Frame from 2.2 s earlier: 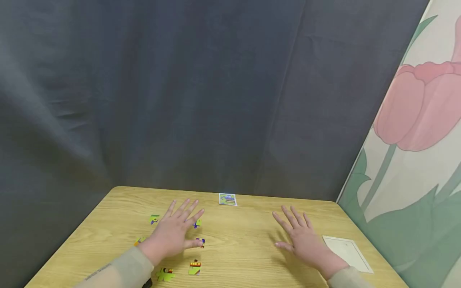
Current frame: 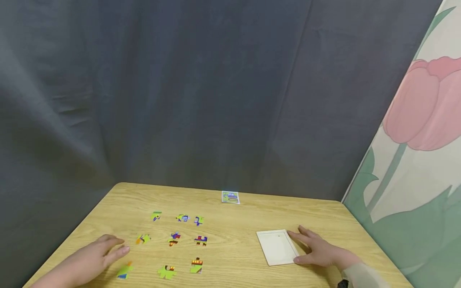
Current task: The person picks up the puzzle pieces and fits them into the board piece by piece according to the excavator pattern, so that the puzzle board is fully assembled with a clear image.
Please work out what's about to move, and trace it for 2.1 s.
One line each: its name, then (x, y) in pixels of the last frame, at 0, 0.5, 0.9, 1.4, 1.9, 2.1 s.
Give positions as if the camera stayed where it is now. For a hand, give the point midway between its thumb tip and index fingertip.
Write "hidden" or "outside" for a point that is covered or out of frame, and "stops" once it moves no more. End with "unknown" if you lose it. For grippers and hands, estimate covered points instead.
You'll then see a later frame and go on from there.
white square puzzle board: (277, 247) (258, 241) (258, 240) (257, 241) (253, 239) (253, 239)
green puzzle piece with blue corner: (125, 271) (125, 271) (126, 268) (125, 270) (169, 242) hidden
left hand: (132, 247) (134, 270) (134, 271) (132, 268) (177, 236) unknown
right hand: (296, 246) (273, 242) (274, 239) (274, 241) (270, 241) unknown

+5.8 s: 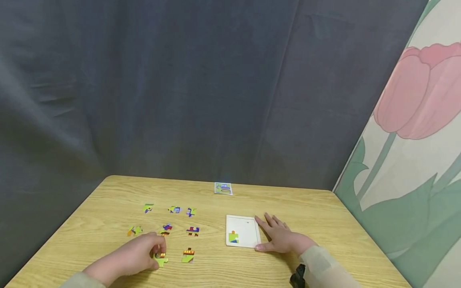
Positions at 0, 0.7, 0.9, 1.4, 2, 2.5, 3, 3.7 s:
green puzzle piece with track end: (161, 259) (171, 245) (190, 235) (230, 233) (243, 236) (244, 237) (245, 238) hidden
left hand: (167, 262) (180, 242) (198, 233) (236, 228) (251, 232) (250, 234) (250, 238) unknown

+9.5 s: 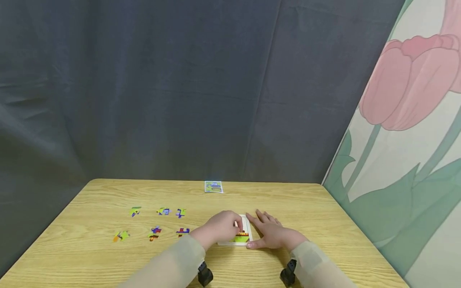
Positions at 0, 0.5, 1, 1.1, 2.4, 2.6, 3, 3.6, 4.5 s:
green puzzle piece with orange patch: (122, 235) (122, 235) (122, 235) (122, 235) (145, 231) (165, 224) (195, 223) (223, 224) (227, 229)
left hand: (243, 232) (193, 221) (126, 236) (124, 238) (147, 227) (167, 221) (197, 219) (226, 219) (231, 225)

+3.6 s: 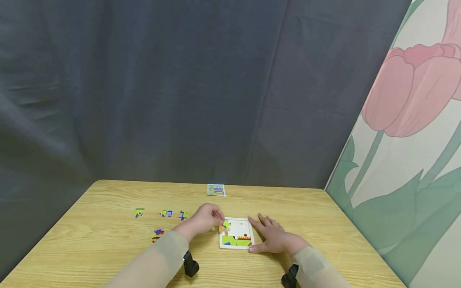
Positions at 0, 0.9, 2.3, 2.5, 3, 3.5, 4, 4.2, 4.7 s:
left hand: (228, 222) (233, 228) (233, 229) (232, 229) (230, 229) (216, 221) (169, 230) (164, 234) (164, 234)

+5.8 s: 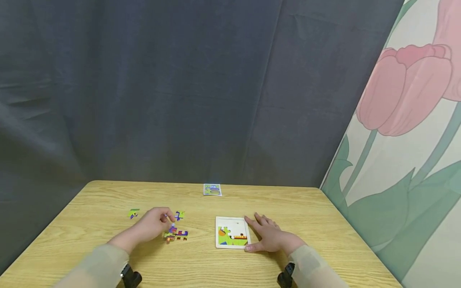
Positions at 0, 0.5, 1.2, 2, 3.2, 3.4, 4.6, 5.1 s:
purple and red puzzle piece: (170, 234) (194, 228) (225, 225) (232, 229) stops
left hand: (178, 223) (200, 221) (230, 218) (239, 223) (238, 233) (238, 233) (236, 232) (215, 215)

